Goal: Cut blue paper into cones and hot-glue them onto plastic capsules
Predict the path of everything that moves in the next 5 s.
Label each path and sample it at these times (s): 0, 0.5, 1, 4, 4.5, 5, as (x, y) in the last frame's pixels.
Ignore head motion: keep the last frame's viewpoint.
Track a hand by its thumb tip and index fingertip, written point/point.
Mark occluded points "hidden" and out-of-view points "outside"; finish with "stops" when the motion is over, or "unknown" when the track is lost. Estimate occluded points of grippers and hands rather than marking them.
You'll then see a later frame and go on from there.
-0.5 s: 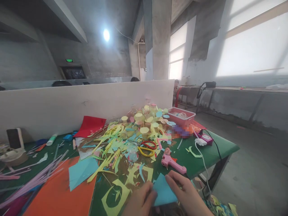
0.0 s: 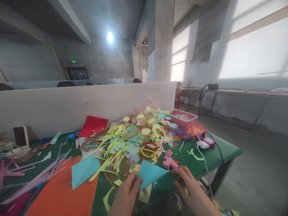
light blue paper sheet: (150, 173) (158, 173) (162, 177) hidden (165, 176) (165, 187)
left hand: (144, 175)/(142, 187) (154, 178)/(154, 188) (155, 181)/(154, 192) unknown
right hand: (174, 182)/(172, 181) (161, 187)/(155, 189) (168, 175)/(172, 192) unknown

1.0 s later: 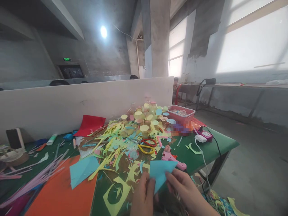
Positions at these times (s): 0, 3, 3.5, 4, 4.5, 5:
light blue paper sheet: (160, 172) hidden (164, 171) (164, 182) (166, 189) (157, 182)

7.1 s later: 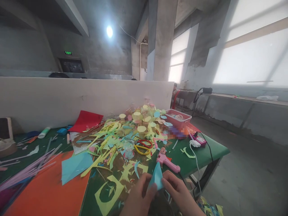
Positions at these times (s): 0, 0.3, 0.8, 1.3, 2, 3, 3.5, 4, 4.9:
light blue paper sheet: (157, 177) (157, 177) (162, 183) (163, 183) (163, 172) (156, 132) (161, 141) (161, 146) (137, 117)
left hand: (156, 182)/(156, 184) (155, 181)/(155, 187) (159, 187)/(161, 189) (157, 184)/(159, 193) (160, 181)/(161, 186) (151, 136)/(152, 140) (156, 147)/(152, 146) (158, 150)/(158, 150) (137, 120)/(137, 121)
right hand: (161, 178)/(165, 188) (162, 180)/(162, 181) (165, 175)/(163, 181) (166, 174)/(167, 183) (164, 178)/(161, 176) (152, 135)/(151, 141) (165, 144)/(160, 154) (167, 147)/(161, 154) (149, 145)/(146, 144)

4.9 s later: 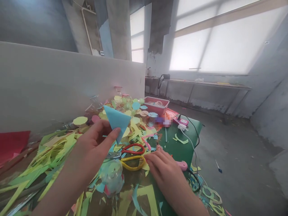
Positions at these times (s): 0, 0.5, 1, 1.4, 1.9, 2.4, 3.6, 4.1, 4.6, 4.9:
light blue paper sheet: (118, 121) (114, 124) (102, 118) (79, 106) (88, 110) (88, 111) (88, 114) (99, 116) (106, 116) (107, 117)
red and yellow handled scissors: (125, 156) (123, 155) (122, 151) (124, 140) (131, 137) (131, 136) (129, 137) (133, 137) (130, 142) (126, 145)
left hand: (122, 128)/(119, 129) (117, 131)/(116, 132) (106, 126)/(104, 128) (86, 118)/(85, 121) (94, 120)/(94, 119) (96, 121)/(95, 120) (94, 121)/(92, 121) (105, 125)/(102, 121) (111, 126)/(108, 125) (113, 127)/(108, 126)
right hand: (149, 159)/(143, 159) (128, 159)/(129, 156) (127, 159)/(127, 151) (127, 151)/(127, 140) (124, 151)/(128, 142) (134, 146)/(136, 136) (133, 147)/(133, 138) (126, 149)/(133, 139) (122, 154)/(127, 152) (120, 159)/(124, 156)

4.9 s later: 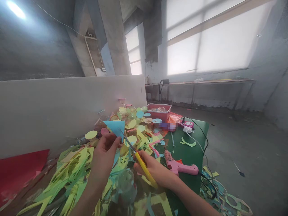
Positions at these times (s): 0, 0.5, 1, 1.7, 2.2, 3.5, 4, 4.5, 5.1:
light blue paper sheet: (117, 128) (119, 128) (119, 128) (123, 129) (125, 131) (130, 136) (130, 138) (132, 141) hidden
red and yellow handled scissors: (136, 154) (135, 154) (137, 155) (137, 154) (139, 155) (139, 154) (139, 155) (140, 154) (149, 146)
left hand: (122, 137)/(118, 136) (123, 137)/(118, 139) (125, 137)/(119, 140) (128, 139)/(123, 144) (129, 138)/(124, 147) (131, 140)/(126, 148) (132, 140)/(125, 151) (135, 143)/(127, 154) (119, 143)/(113, 147)
right hand: (132, 166)/(135, 164) (132, 166)/(136, 166) (132, 166)/(139, 167) (132, 164)/(137, 166) (132, 163)/(138, 166) (133, 160)/(139, 167) (132, 160)/(139, 168) (132, 159)/(142, 171) (141, 142)/(142, 158)

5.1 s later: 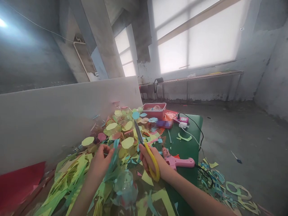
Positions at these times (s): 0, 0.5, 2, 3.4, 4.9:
light blue paper sheet: hidden hidden hidden (104, 134) (113, 138)
red and yellow handled scissors: (145, 146) (155, 139) (155, 140) (143, 157) (133, 165)
left hand: (116, 147)/(110, 152) (139, 155)/(141, 160) (144, 156)/(142, 160) (107, 141)/(107, 141) (111, 144)/(113, 138)
right hand: (137, 143)/(140, 158) (146, 138)/(148, 150) (146, 138)/(146, 146) (136, 153)/(136, 167) (140, 171)/(138, 166)

